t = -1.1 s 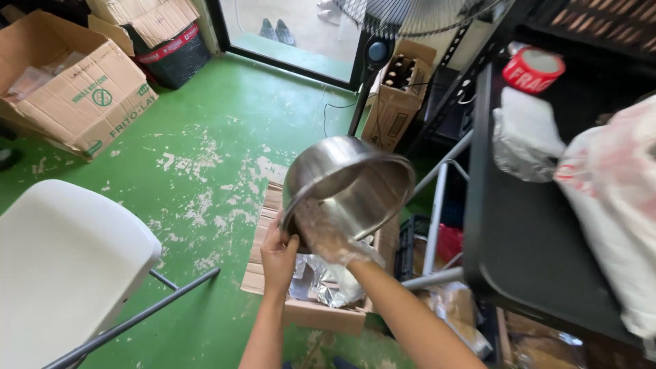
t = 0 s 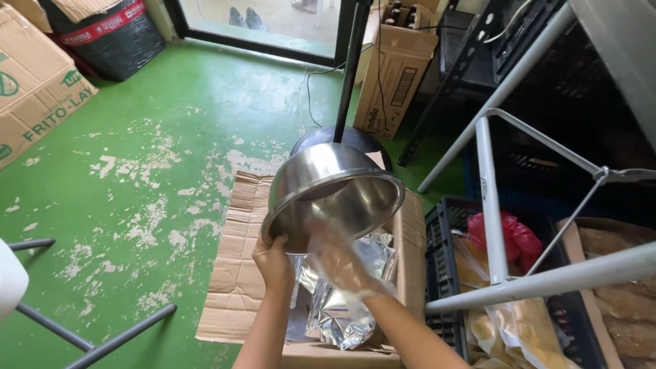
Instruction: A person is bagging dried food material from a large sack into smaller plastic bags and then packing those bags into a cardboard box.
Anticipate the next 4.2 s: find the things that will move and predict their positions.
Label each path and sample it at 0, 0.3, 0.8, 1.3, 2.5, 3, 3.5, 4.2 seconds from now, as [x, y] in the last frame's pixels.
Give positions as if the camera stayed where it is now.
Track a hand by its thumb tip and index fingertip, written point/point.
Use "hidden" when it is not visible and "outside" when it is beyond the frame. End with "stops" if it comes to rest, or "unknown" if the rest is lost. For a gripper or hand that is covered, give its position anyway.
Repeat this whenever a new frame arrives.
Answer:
stainless steel mixing bowl: [333, 197] [332, 196] [341, 191] [339, 195] [346, 196] [342, 207] [302, 206] hidden
left hand: [287, 235]/[281, 223] [288, 239]/[277, 217] [296, 235]/[285, 210] [291, 237]/[283, 212] [302, 228]/[302, 240] [300, 231]/[306, 241] [237, 254]/[225, 239] unknown
right hand: [313, 264]/[320, 258] [310, 268]/[318, 266] [318, 250]/[319, 226] [329, 254]/[329, 219] [361, 227]/[354, 212] [324, 249]/[329, 249] [356, 273]/[365, 264] unknown

